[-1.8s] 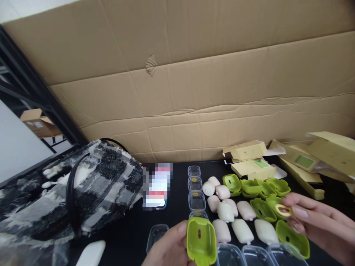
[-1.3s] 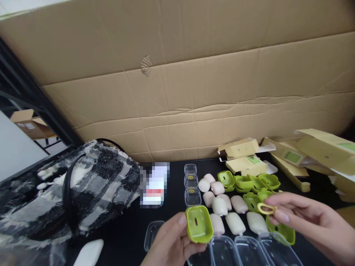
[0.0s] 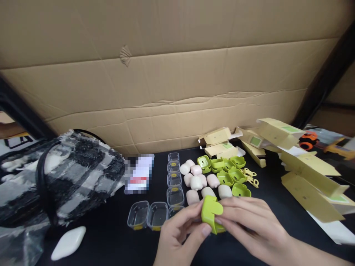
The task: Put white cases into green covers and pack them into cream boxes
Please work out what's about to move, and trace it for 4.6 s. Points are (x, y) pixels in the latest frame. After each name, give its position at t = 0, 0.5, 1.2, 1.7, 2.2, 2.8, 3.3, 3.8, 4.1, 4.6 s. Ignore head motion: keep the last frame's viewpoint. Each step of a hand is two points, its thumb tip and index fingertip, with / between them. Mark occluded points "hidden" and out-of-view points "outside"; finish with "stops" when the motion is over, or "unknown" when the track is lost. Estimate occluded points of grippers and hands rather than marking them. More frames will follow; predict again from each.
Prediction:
green cover: (211, 214) (199, 179) (199, 204) (208, 214) (197, 180) (173, 178) (181, 184) (192, 203) (193, 207) (194, 211)
yellow loop tab: hidden hidden (203, 201) (193, 207) (183, 193) (174, 179) (180, 186) hidden hidden hidden
white case: (185, 168) (185, 168) (185, 168) (185, 168) (185, 168) (189, 162) (192, 156) (204, 210) (205, 213) (205, 216)
left hand: (208, 222)/(207, 206) (195, 191)/(197, 179) (199, 212)/(195, 206) (187, 212)/(187, 208) (180, 175)/(181, 170) (179, 178)/(178, 169) (178, 181)/(189, 178) (196, 200)/(208, 194) (197, 205)/(210, 193) (198, 209)/(214, 197)
right hand: (223, 216)/(215, 217) (205, 183)/(201, 184) (210, 210)/(204, 196) (207, 230)/(197, 201) (200, 195)/(189, 172) (183, 171)/(181, 165) (187, 157)/(186, 150) (201, 232)/(197, 208) (201, 231)/(197, 206) (204, 236)/(197, 213)

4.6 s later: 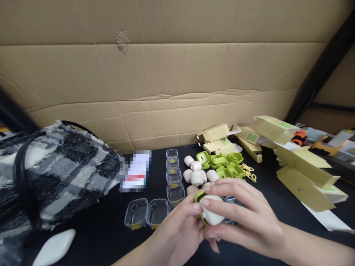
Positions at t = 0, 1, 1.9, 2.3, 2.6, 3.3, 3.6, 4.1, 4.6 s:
green cover: (201, 205) (204, 208) (202, 205) (206, 209) (242, 173) (203, 214) stops
yellow loop tab: hidden hidden hidden hidden (221, 162) (203, 206) (202, 208) (201, 211) (201, 211)
white case: (213, 210) (215, 212) (211, 212) (214, 215) (238, 169) hidden hidden hidden hidden
clear plastic container: hidden hidden hidden hidden (203, 217) (193, 219) (192, 221) (199, 225) (202, 227)
left hand: (206, 203)/(221, 190) (208, 208)/(218, 216) (227, 228)/(216, 199) (233, 238)/(220, 202) (217, 239)/(213, 210) (205, 234)/(196, 202) (203, 233)/(198, 205) (202, 234)/(200, 211) (206, 241)/(202, 201)
right hand: (212, 230)/(205, 206) (212, 226)/(203, 216) (225, 218)/(214, 208) (217, 235)/(211, 201) (232, 188)/(232, 161) (207, 227)/(198, 209) (206, 228)/(197, 212) (206, 227)/(198, 217) (212, 128)/(212, 122)

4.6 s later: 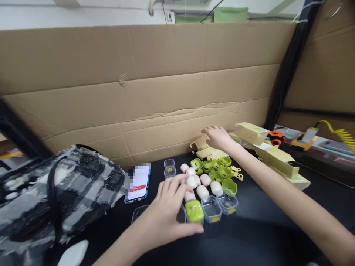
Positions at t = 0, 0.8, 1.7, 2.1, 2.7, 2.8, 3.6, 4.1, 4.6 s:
cream box: (203, 143) (204, 182) (201, 210) (202, 210) (204, 212) (203, 212) (192, 177) (200, 205) (199, 208)
left hand: (198, 229)/(194, 199) (190, 178)/(185, 164) (197, 198)/(193, 188) (197, 204)/(186, 179) (200, 205)/(197, 185) (199, 202)/(198, 185) (179, 182)/(171, 167) (190, 228)/(193, 179) (184, 232)/(201, 191)
right hand: (200, 138)/(200, 133) (208, 160)/(198, 163) (205, 185)/(206, 186) (209, 177)/(206, 173) (207, 184)/(208, 185) (208, 183)/(207, 184) (213, 198)/(206, 169) (212, 207)/(208, 176) (214, 229)/(211, 184)

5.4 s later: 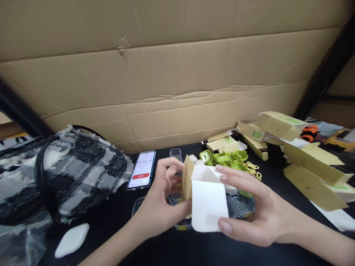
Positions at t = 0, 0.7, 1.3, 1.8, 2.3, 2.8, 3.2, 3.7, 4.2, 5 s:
green cover: (202, 211) (202, 211) (203, 214) (264, 165) (195, 160) (186, 170) (190, 171) hidden hidden hidden
yellow loop tab: hidden hidden (203, 208) (286, 147) (195, 153) (188, 168) (192, 169) hidden hidden hidden
clear plastic container: (203, 225) (203, 225) (204, 224) (244, 179) (193, 173) hidden hidden hidden hidden hidden
cream box: (202, 194) (192, 189) (183, 180) (189, 182) (192, 190) (189, 182) (192, 183) (203, 185) (205, 186) (204, 193)
left hand: (202, 205)/(183, 165) (197, 193)/(174, 169) (190, 193)/(159, 171) (197, 194)/(171, 171) (199, 192)/(177, 169) (195, 184)/(172, 163) (197, 188)/(176, 162) (201, 202)/(194, 174) (205, 199)/(197, 167) (206, 201)/(199, 172)
right hand: (220, 228)/(219, 177) (232, 220)/(220, 195) (205, 229)/(200, 204) (253, 192)/(251, 147) (194, 176)/(196, 158) (193, 172)/(191, 160) (209, 188)/(198, 166) (215, 199)/(208, 177) (211, 178)/(206, 168) (212, 187)/(202, 175)

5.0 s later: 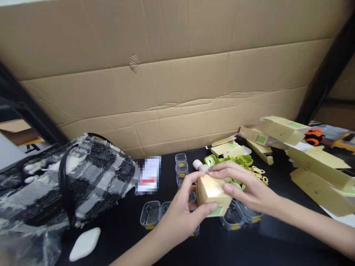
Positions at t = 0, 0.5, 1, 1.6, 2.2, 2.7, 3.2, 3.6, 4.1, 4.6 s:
cream box: (213, 195) (192, 138) (192, 149) stops
green cover: hidden hidden hidden (235, 164) (213, 193) (208, 190) (211, 192) (218, 201) (221, 204) (224, 206)
yellow loop tab: hidden hidden hidden hidden hidden hidden (246, 156) (226, 199) hidden hidden
left hand: (215, 204)/(207, 175) (183, 176)/(176, 160) (186, 179)/(185, 171) (186, 178)/(174, 163) (209, 186)/(213, 183) (206, 185)/(208, 177) (212, 191)/(210, 179) (226, 208)/(224, 190) (231, 217)/(231, 197) (234, 222)/(229, 200)
right hand: (220, 190)/(210, 178) (192, 140)/(189, 133) (194, 148)/(191, 142) (231, 164)/(227, 161) (228, 200)/(218, 191) (249, 166)/(248, 162) (245, 160)/(245, 161) (236, 202)/(230, 206) (242, 217)/(221, 211) (251, 219)/(228, 212)

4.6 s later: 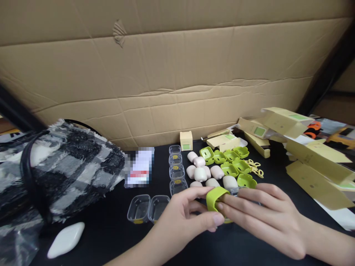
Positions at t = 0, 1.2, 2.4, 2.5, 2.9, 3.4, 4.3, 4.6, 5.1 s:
green cover: (217, 202) (222, 208) (230, 224) (230, 225) (231, 222) (206, 188) (200, 185) (198, 180) (204, 192)
yellow loop tab: hidden hidden hidden hidden hidden (203, 187) (199, 184) (197, 180) (201, 192)
white case: (202, 174) (202, 174) (202, 174) (202, 174) (202, 174) hidden hidden hidden (223, 168)
left hand: (228, 221)/(223, 195) (205, 210)/(213, 214) (209, 216)/(213, 235) (207, 211)/(209, 230) (208, 203)/(212, 214) (212, 195)/(210, 185) (196, 180)/(207, 177) (191, 174)/(204, 177) (196, 180)/(211, 190)
right hand: (248, 219)/(221, 208) (230, 206)/(226, 206) (227, 248)/(217, 207) (229, 239)/(222, 215) (232, 228)/(224, 209) (208, 199)/(194, 176) (200, 183)/(195, 171) (200, 176)/(197, 171) (227, 175)/(212, 157)

